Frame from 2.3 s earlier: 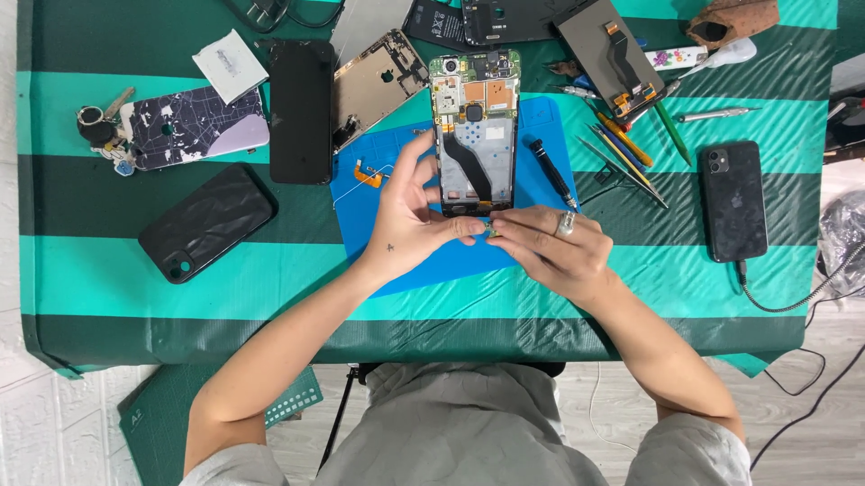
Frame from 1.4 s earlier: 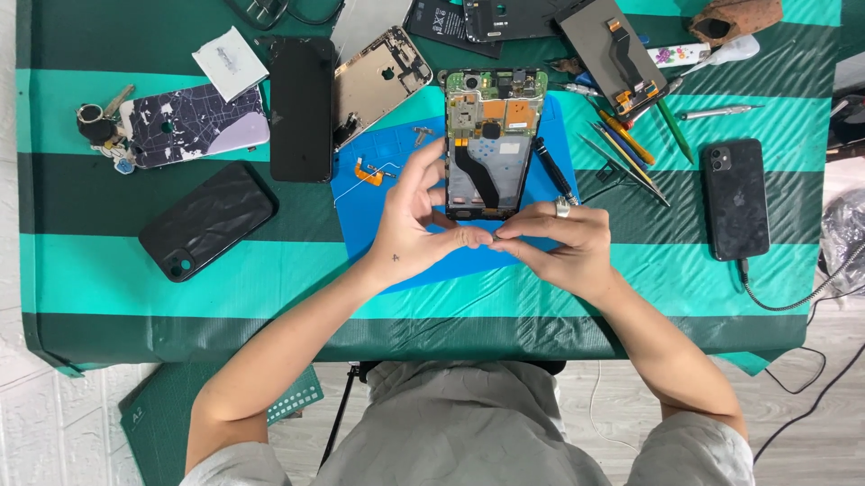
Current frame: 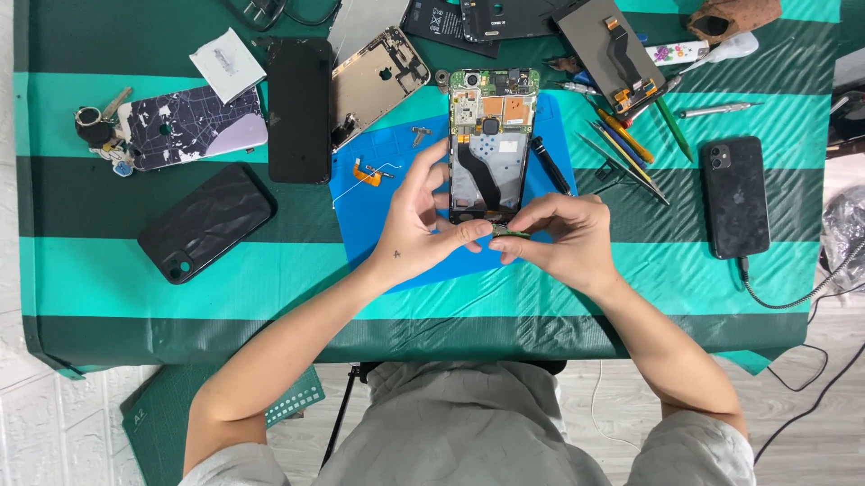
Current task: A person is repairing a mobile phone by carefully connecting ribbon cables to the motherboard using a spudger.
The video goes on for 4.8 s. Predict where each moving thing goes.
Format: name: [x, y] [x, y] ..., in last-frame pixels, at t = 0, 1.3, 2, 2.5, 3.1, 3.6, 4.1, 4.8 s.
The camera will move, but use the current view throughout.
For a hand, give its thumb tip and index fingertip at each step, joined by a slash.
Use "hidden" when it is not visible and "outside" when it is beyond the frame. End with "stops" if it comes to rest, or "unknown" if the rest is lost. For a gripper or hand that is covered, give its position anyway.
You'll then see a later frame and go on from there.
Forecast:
opened phone with exposed motherboard: [491, 144] [461, 124] [449, 137] [449, 138] [453, 140] [459, 134] [469, 127] [466, 129]
small green circuit board: [506, 232] [484, 215] [482, 221] [479, 224] [469, 220] [473, 213] [480, 211] [482, 212]
left hand: [489, 227]/[460, 136] [461, 197]/[432, 123] [454, 198]/[434, 130] [461, 193]/[434, 139] [464, 193]/[440, 141] [465, 195]/[445, 134] [469, 216]/[450, 131] [472, 215]/[449, 131]
right hand: [493, 249]/[509, 232] [507, 218]/[496, 220] [502, 227]/[498, 226] [500, 228]/[497, 230] [497, 218]/[492, 226] [503, 217]/[494, 216] [509, 210]/[501, 217] [507, 218]/[495, 220]

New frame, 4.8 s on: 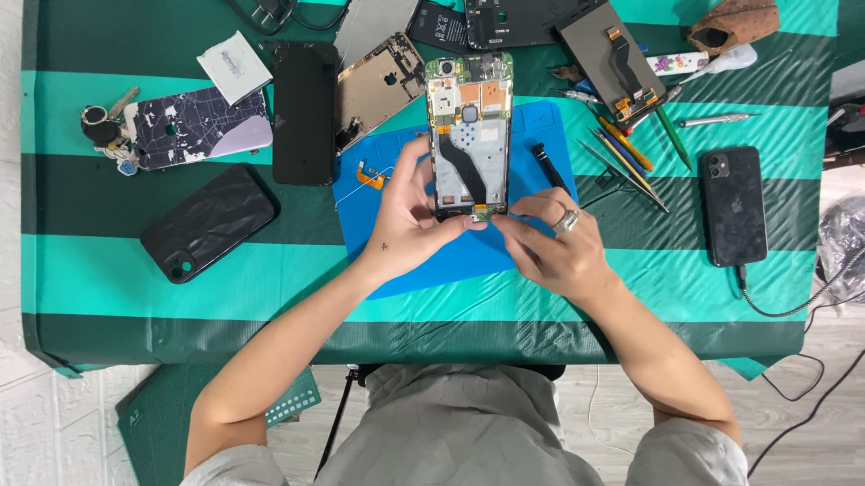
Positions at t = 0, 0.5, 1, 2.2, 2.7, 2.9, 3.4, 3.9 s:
left hand: [474, 219]/[453, 135] [475, 216]/[451, 136] [473, 216]/[453, 135] [471, 217]/[450, 135] [473, 220]/[453, 137] [475, 223]/[456, 138] [472, 223]/[444, 129] [469, 223]/[434, 123]
right hand: [509, 222]/[497, 224] [499, 225]/[511, 186] [497, 224]/[504, 202] [499, 226]/[503, 199] [490, 228]/[497, 209] [491, 228]/[498, 216] [494, 225]/[496, 214] [499, 229]/[495, 209]

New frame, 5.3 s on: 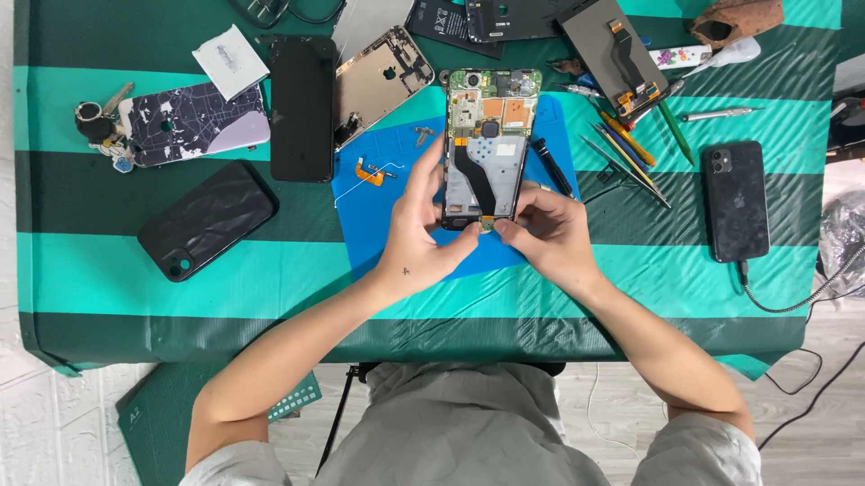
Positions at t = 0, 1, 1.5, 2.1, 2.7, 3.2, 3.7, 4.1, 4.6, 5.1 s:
opened phone with exposed motherboard: [488, 147] [485, 143] [480, 146] [484, 144] [488, 140] [487, 141] [485, 142] [481, 150] [484, 160] [477, 164]
left hand: [477, 225]/[444, 130] [479, 216]/[445, 124] [481, 217]/[447, 129] [483, 222]/[445, 124] [487, 223]/[446, 119] [489, 222]/[445, 120] [492, 227]/[442, 118] [488, 231]/[445, 125] [490, 235]/[462, 137] [481, 241]/[458, 140]

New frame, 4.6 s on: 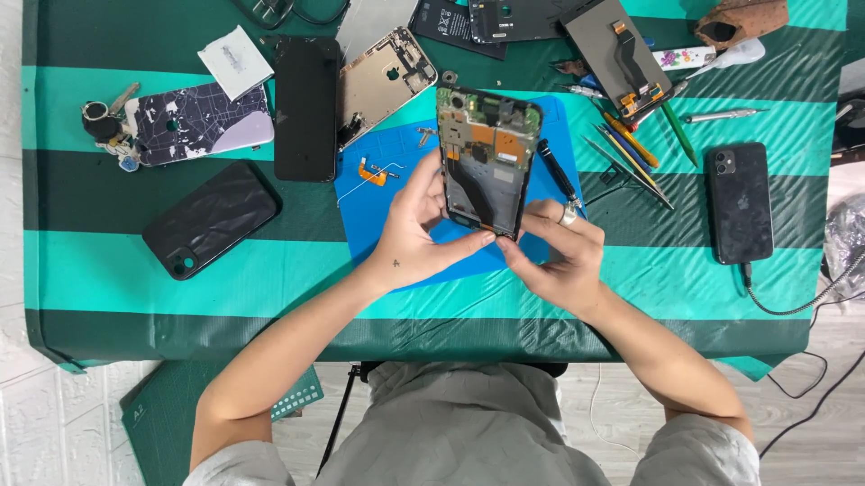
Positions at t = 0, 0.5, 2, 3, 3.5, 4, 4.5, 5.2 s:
opened phone with exposed motherboard: [487, 161] [480, 165] [486, 150] [481, 136] [480, 134] [491, 125] stops
left hand: [493, 236]/[465, 138] [483, 241]/[461, 140] [487, 225]/[445, 129] [480, 217]/[440, 119] [466, 211]/[439, 118] [467, 218]/[445, 119] [467, 213]/[444, 119] [481, 215]/[446, 125]
right hand: [498, 235]/[502, 225] [495, 238]/[502, 231] [501, 228]/[509, 216] [506, 221]/[498, 207] [506, 219]/[497, 200] [508, 214]/[502, 195] [511, 216]/[502, 190] [499, 219]/[491, 191]

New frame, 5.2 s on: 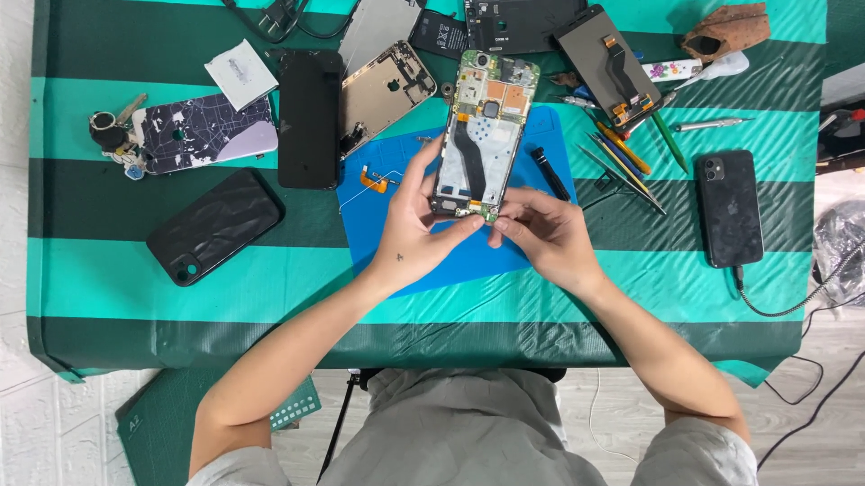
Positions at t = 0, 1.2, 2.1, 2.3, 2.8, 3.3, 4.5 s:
opened phone with exposed motherboard: [484, 135] [409, 101] [420, 105] [419, 105] [425, 108] stops
black precision screwdriver: [550, 175] [579, 163] [564, 156] [562, 156] [558, 156] [564, 158] [537, 205]
small green circuit board: [482, 212] [436, 169] [444, 173] [444, 172] [447, 177] [447, 176] [455, 184]
left hand: [481, 220]/[446, 134] [439, 176]/[372, 108] [447, 181]/[383, 109] [447, 180]/[383, 109] [452, 183]/[390, 114] [452, 185]/[389, 113] [456, 191]/[397, 114]
right hand: [498, 224]/[490, 197] [575, 158]/[604, 140] [557, 157]/[557, 152] [556, 155]/[555, 149] [553, 155]/[552, 149] [556, 157]/[556, 152] [530, 204]/[534, 210]

